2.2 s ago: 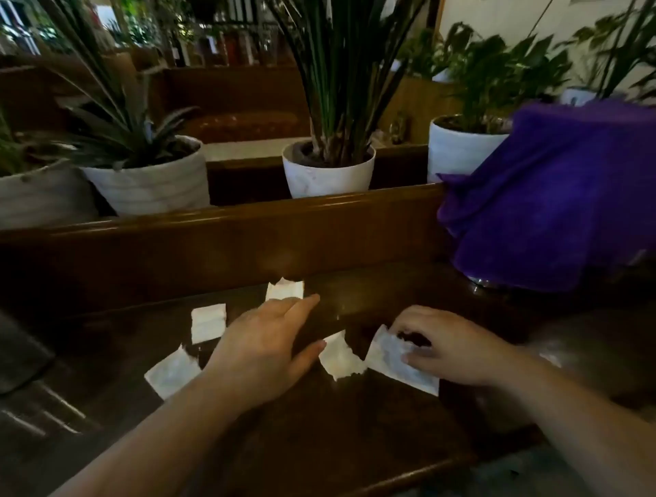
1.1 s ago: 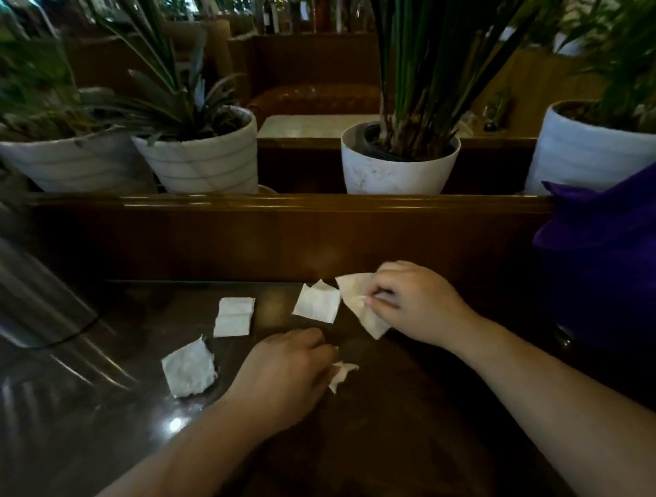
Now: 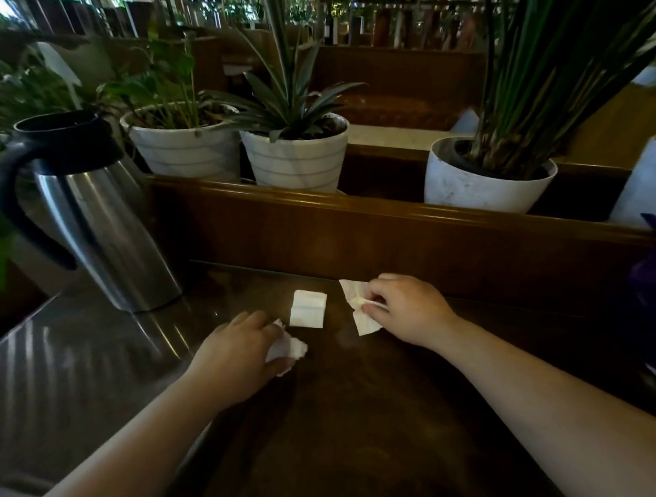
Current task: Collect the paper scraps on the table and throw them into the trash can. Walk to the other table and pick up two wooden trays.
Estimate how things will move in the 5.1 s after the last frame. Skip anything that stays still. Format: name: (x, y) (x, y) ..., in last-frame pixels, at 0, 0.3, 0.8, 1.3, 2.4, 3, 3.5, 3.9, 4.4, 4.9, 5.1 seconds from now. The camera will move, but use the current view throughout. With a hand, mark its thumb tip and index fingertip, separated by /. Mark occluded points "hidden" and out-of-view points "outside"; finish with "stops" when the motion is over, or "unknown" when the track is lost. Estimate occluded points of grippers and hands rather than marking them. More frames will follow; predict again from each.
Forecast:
large white paper scrap: (361, 305) (318, 302) (302, 314) (440, 360) outside outside outside outside outside hidden hidden
jagged white paper scrap: (288, 349) (269, 338) (252, 322) (370, 331) outside outside outside hidden hidden hidden hidden
left hand: (291, 360)/(289, 326) (269, 343)/(276, 329) (249, 328)/(255, 320) (369, 335)/(377, 324) outside outside outside outside unknown
right hand: (359, 302)/(365, 304) (314, 299)/(319, 302) (298, 312)/(304, 314) (436, 359)/(439, 358) outside outside outside outside unknown

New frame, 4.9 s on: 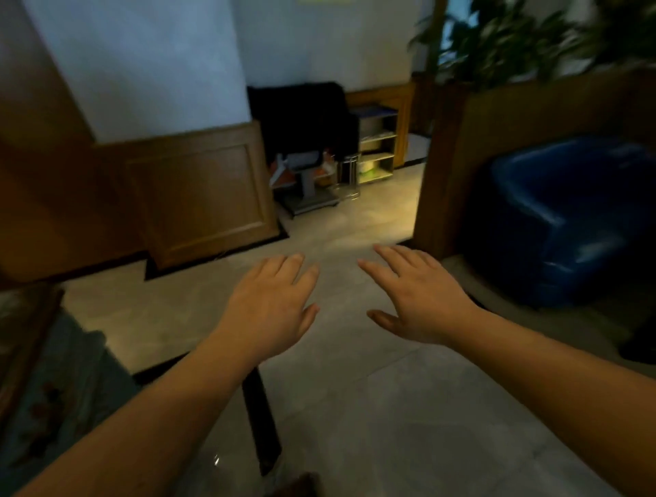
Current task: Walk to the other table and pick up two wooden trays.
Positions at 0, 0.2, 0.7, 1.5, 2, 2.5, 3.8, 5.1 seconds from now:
left hand: (321, 305)/(317, 260) (442, 285)/(438, 232) outside outside outside outside outside outside
right hand: (367, 312)/(362, 257) (492, 296)/(493, 236) outside outside outside outside outside outside

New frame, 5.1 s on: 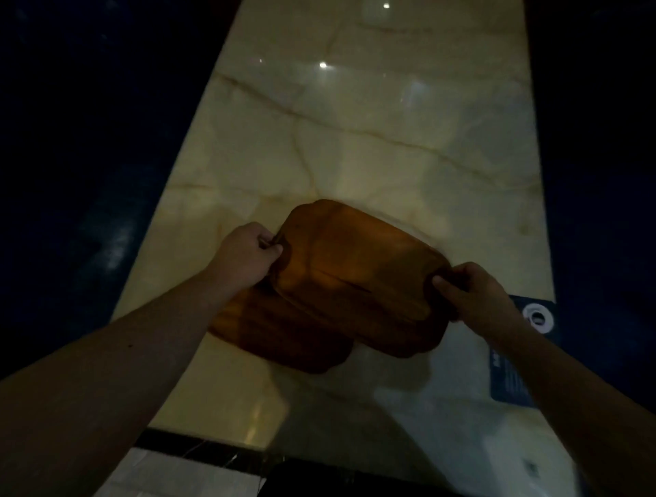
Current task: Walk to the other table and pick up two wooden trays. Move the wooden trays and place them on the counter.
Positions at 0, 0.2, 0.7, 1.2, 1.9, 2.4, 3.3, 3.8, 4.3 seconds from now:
plain oval wooden tray: (360, 278) (316, 283) (292, 296) (289, 304) (290, 305) (289, 291) outside hidden hidden
dark-striped oval wooden tray: (282, 328) (282, 328) (282, 328) hidden hidden hidden outside hidden hidden
left hand: (282, 241)/(274, 240) (245, 262)/(230, 251) (222, 295)/(206, 277) (219, 304)/(202, 285) (219, 276)/(206, 262) (217, 272)/(207, 257) outside unknown
right hand: (433, 278)/(444, 281) (379, 293)/(395, 278) (350, 299)/(362, 267) (345, 309)/(359, 277) (357, 312)/(368, 327) (356, 304)/(366, 312) (55, 256)/(95, 291) unknown

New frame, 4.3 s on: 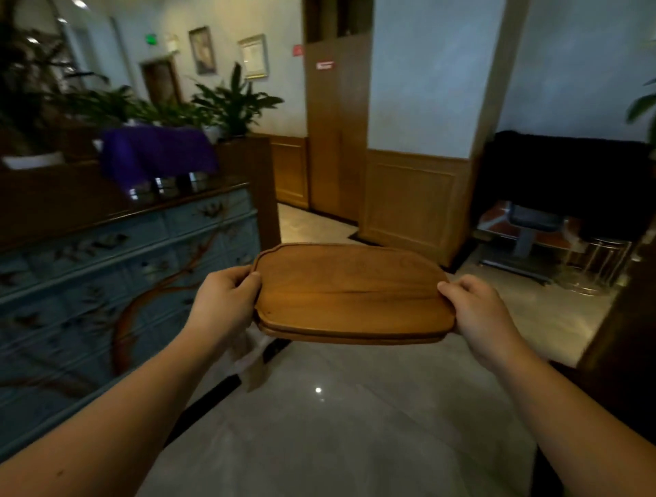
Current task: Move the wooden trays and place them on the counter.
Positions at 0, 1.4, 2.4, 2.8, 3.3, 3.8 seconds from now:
plain oval wooden tray: (353, 291) (77, 208) (39, 209) (35, 214) stops
dark-striped oval wooden tray: (351, 339) (96, 242) (54, 235) (48, 239) stops
left hand: (259, 269)/(275, 286) (2, 211)/(13, 214) outside outside outside outside
right hand: (435, 278)/(435, 295) (127, 196)/(134, 204) (73, 199)/(82, 203) (64, 203)/(79, 203) (65, 204)/(79, 205) (66, 206)/(82, 208)

